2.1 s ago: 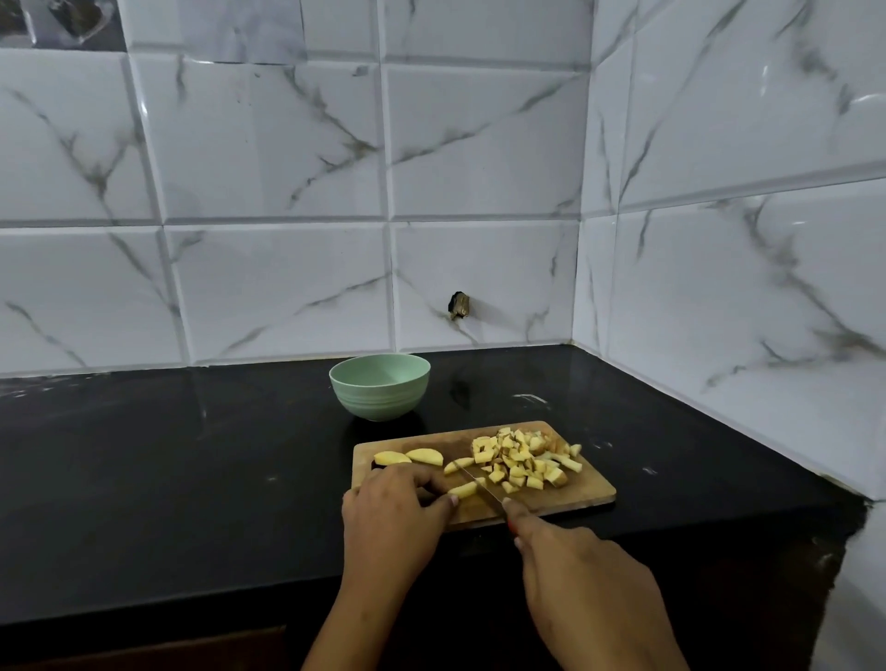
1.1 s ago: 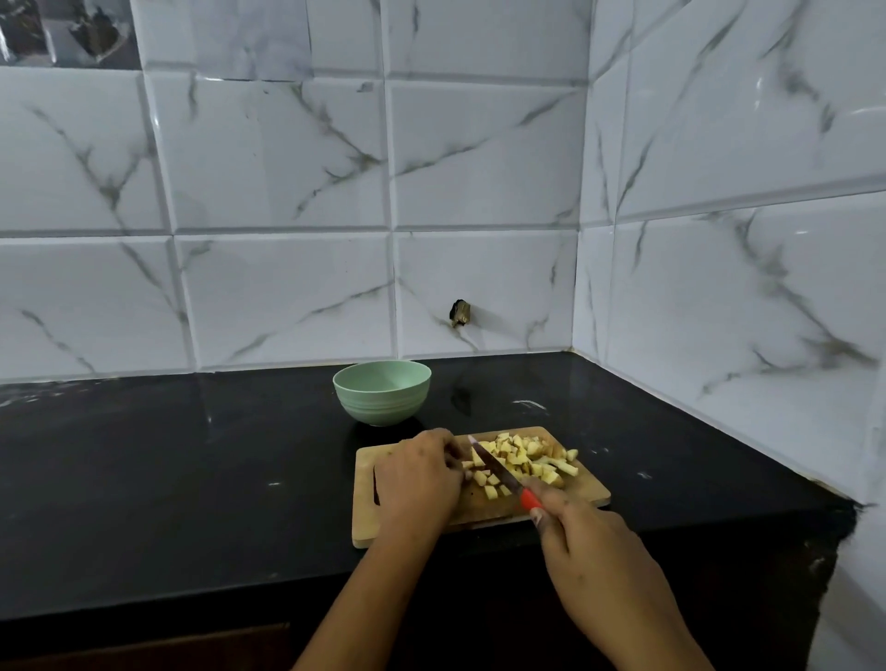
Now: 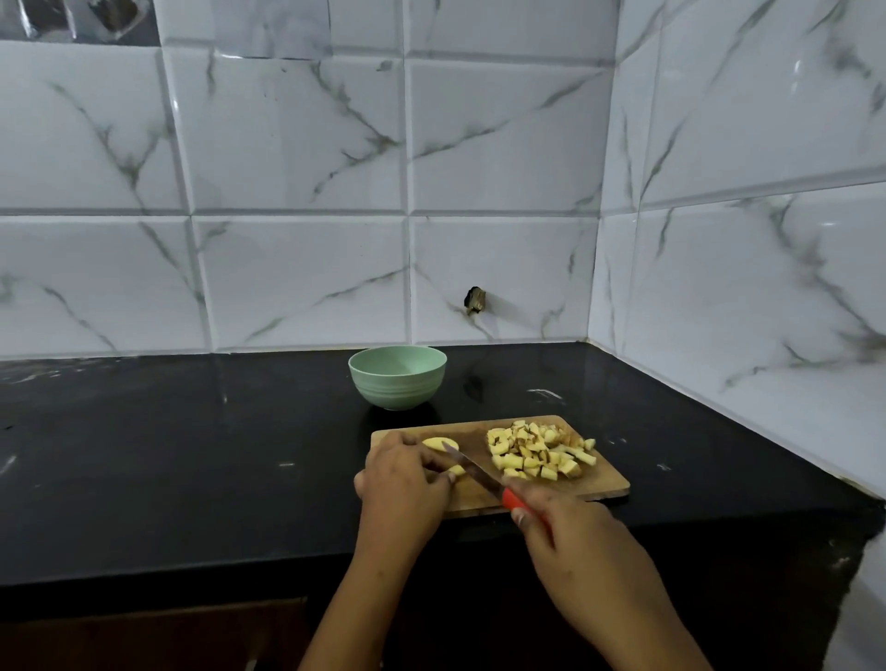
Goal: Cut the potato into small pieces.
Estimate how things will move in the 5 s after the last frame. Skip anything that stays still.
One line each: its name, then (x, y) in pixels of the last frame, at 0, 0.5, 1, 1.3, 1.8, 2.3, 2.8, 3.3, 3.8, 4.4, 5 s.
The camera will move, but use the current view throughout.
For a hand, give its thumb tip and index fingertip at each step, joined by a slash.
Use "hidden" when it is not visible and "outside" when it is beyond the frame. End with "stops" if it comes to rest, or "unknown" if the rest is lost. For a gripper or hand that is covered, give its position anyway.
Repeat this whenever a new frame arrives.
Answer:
red-handled knife: (503, 491) (484, 481) (511, 492) (517, 479) (505, 476) (494, 485) (496, 483) (486, 477) (529, 477) (500, 487) (531, 494)
potato slice: (440, 444) (440, 444) (441, 444) (445, 445) (467, 468) (476, 482) (469, 474) (468, 472) (468, 465) (466, 470) (481, 465)
left hand: (452, 462)/(449, 455) (454, 464)/(442, 470) (440, 438)/(440, 404) (441, 435)/(446, 422) (468, 451)/(461, 447) (485, 481)/(475, 459) (473, 456)/(463, 439) (472, 455)/(460, 444) (446, 451)/(467, 431) (479, 460)/(469, 459) (478, 452)/(479, 436)
right hand: (511, 484)/(497, 439) (504, 492)/(485, 435) (526, 488)/(508, 448) (527, 473)/(511, 440) (517, 473)/(507, 431) (506, 479)/(492, 440) (504, 483)/(490, 436) (505, 486)/(480, 438) (543, 488)/(525, 446) (528, 514)/(505, 447) (549, 488)/(531, 440)

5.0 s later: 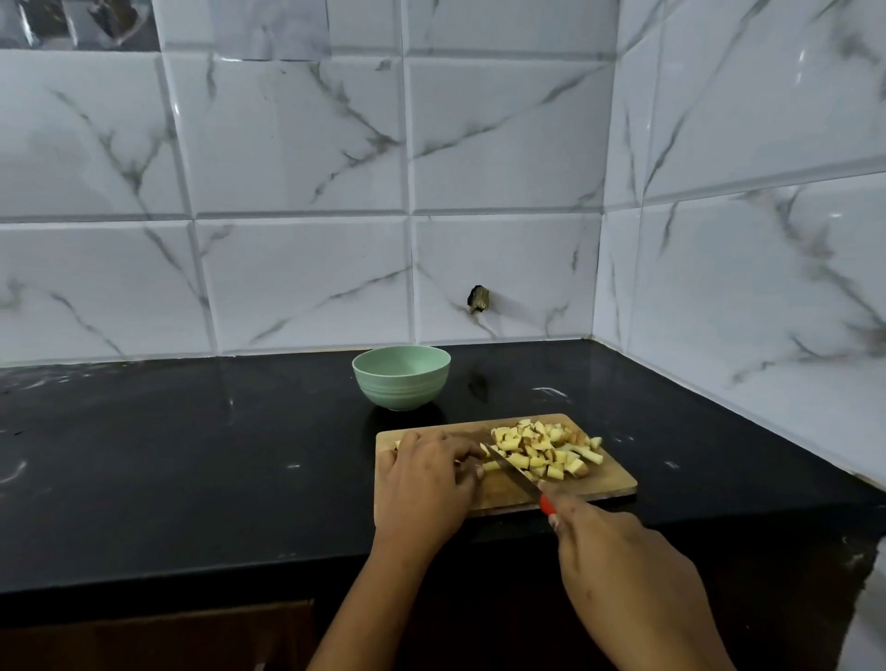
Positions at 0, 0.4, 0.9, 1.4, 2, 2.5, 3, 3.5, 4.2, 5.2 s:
red-handled knife: (537, 495) (540, 500) (531, 487) (548, 489) (526, 493) (505, 487) (491, 484) (490, 489) (487, 497) (531, 480)
left hand: (483, 453)/(484, 436) (486, 456)/(488, 446) (483, 446)/(486, 437) (471, 427)/(487, 424) (456, 444)/(461, 444) (462, 465)/(457, 452) (461, 464)/(455, 460) (457, 468)/(450, 463) (446, 466)/(439, 459) (458, 447)/(471, 429)
right hand: (555, 489)/(536, 441) (557, 489)/(530, 453) (553, 509)/(534, 436) (563, 483)/(540, 431) (540, 484)/(517, 453) (515, 480)/(499, 443) (505, 482)/(486, 436) (509, 487)/(486, 450) (504, 491)/(484, 445) (549, 478)/(528, 456)

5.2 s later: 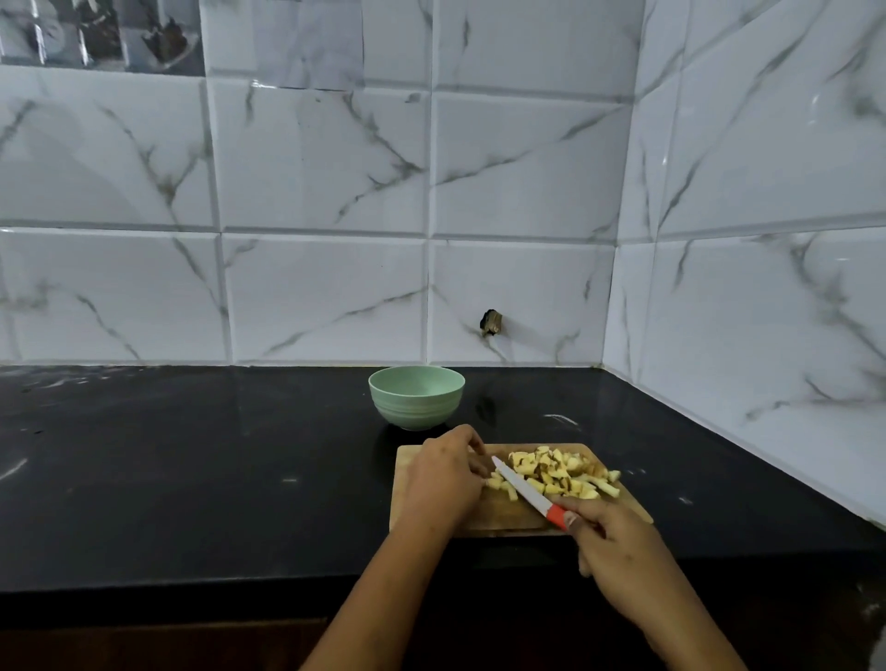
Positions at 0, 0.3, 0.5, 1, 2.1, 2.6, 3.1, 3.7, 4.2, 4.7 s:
red-handled knife: (547, 508) (524, 512) (516, 514) (522, 505) (522, 510) (501, 513) (475, 483) (500, 524) (513, 484) (520, 477)
potato slice: hidden (432, 462) (429, 464) (463, 483) (470, 484) (473, 490) (477, 485) (458, 482) stops
left hand: (473, 470)/(487, 454) (423, 460)/(446, 436) (425, 464)/(438, 435) (458, 482)/(469, 459) (466, 468)/(473, 453) (472, 487)/(480, 468) (474, 491)/(478, 474) (449, 479)/(466, 467) (436, 476)/(457, 473) (457, 478)/(475, 454)
right hand: (566, 507)/(544, 484) (537, 512)/(514, 491) (528, 502)/(510, 476) (530, 494)/(520, 465) (532, 501)/(526, 461) (506, 518)/(505, 464) (492, 523)/(482, 494) (508, 523)/(492, 507) (518, 491)/(509, 456) (527, 483)/(519, 461)

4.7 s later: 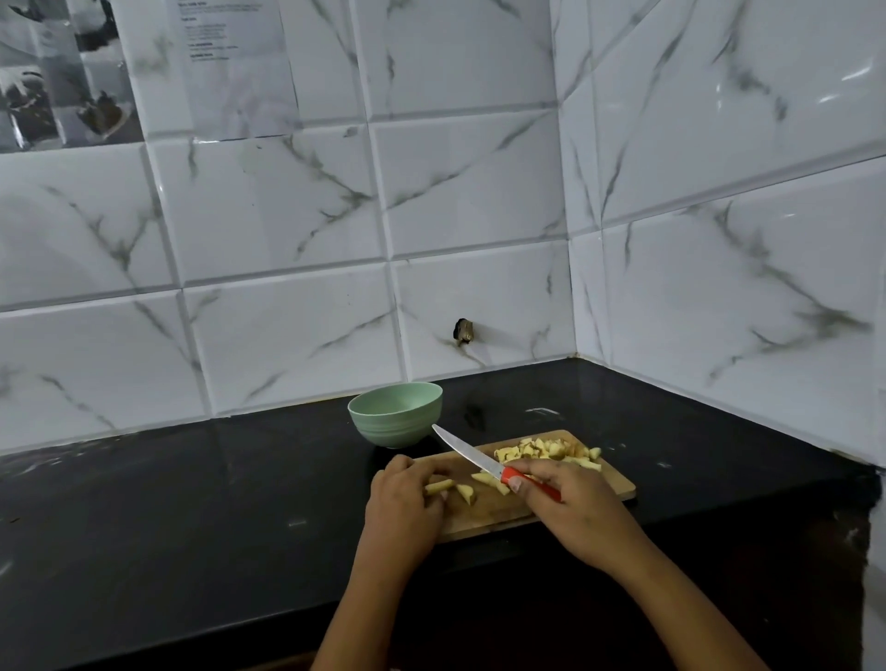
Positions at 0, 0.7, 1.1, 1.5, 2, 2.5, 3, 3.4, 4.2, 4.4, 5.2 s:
red-handled knife: (501, 470) (504, 466) (507, 475) (509, 514) (488, 496) (490, 514) (476, 501) (527, 497) (511, 502) (517, 501) (500, 501)
potato slice: (446, 487) (465, 493) (472, 497) (462, 499) (461, 499) (454, 500) hidden hidden hidden hidden hidden
left hand: (444, 484)/(457, 458) (447, 488)/(478, 472) (472, 491)/(463, 484) (464, 495)/(461, 491) (458, 497)/(442, 492) (447, 495)/(436, 491) (446, 490)/(433, 486) (445, 492)/(434, 487) (450, 459)/(463, 452) (432, 459)/(435, 461) (468, 485)/(464, 483)
right hand: (507, 474)/(498, 455) (514, 467)/(504, 453) (518, 480)/(502, 461) (516, 512)/(492, 469) (520, 522)/(484, 456) (504, 514)/(477, 475) (507, 512)/(471, 485) (535, 493)/(506, 464) (517, 492)/(496, 458) (525, 495)/(503, 466) (514, 503)/(484, 461)

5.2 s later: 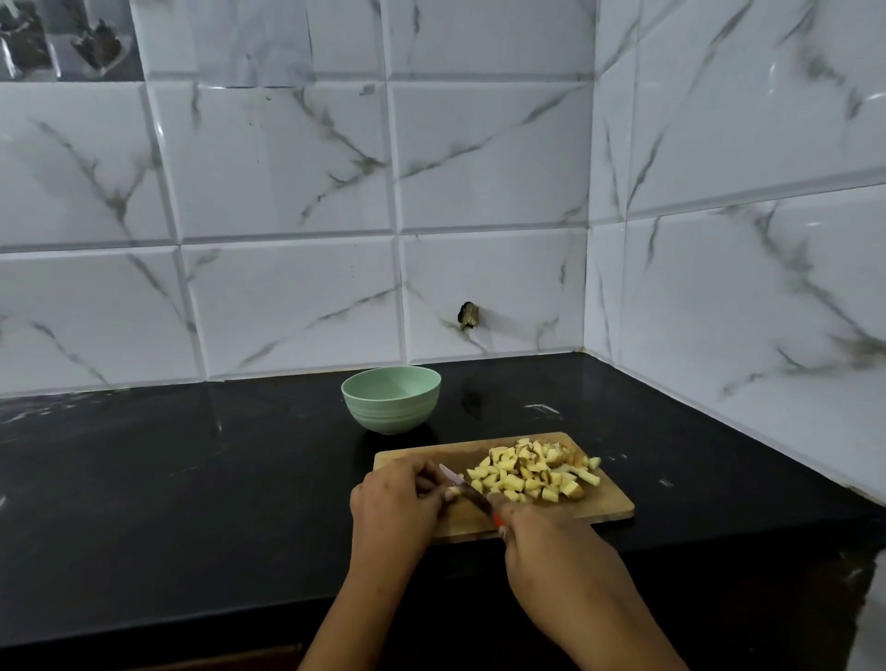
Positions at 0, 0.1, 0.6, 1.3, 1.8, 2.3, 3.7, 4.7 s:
red-handled knife: (490, 510) (477, 499) (479, 509) (460, 503) (494, 512) (541, 498) (541, 530) (630, 475)
left hand: (459, 488)/(455, 486) (455, 494)/(458, 493) (453, 487)/(447, 479) (445, 483)/(439, 476) (442, 467)/(439, 450) (443, 477)/(448, 452) (424, 478)/(446, 432) (435, 461)/(443, 432)
right hand: (505, 515)/(478, 466) (503, 524)/(473, 475) (495, 523)/(471, 459) (479, 537)/(459, 482) (503, 504)/(480, 477) (553, 489)/(529, 470) (561, 524)/(529, 520) (637, 482)/(630, 449)

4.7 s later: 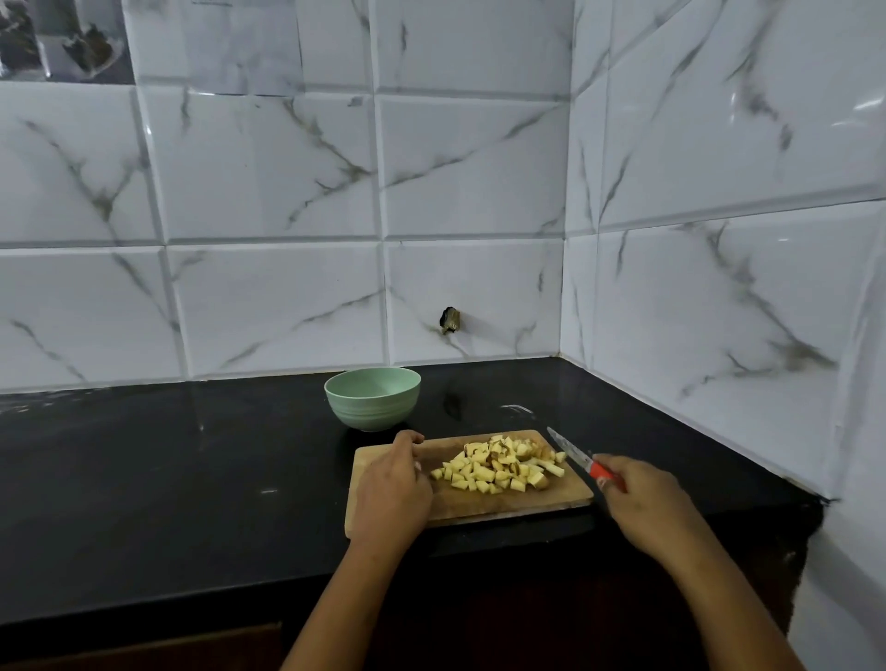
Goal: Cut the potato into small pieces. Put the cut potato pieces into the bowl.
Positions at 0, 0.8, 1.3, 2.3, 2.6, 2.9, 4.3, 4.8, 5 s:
red-handled knife: (591, 466) (573, 468) (542, 479) (556, 466) (536, 468) (581, 453) (568, 439) stops
left hand: (412, 453)/(421, 427) (421, 454)/(427, 421) (424, 455)/(428, 422) (427, 461)/(430, 425) (427, 461)/(429, 425) (430, 466)/(434, 434) (424, 456)/(410, 452) (364, 380)/(354, 365) (337, 365)/(323, 362)
right hand: (596, 472)/(592, 443) (583, 468)/(569, 443) (549, 473)/(532, 443) (559, 484)/(543, 444) (539, 486)/(527, 442) (588, 476)/(573, 435) (572, 452)/(558, 445) (427, 362)/(421, 366) (412, 363)/(407, 377)

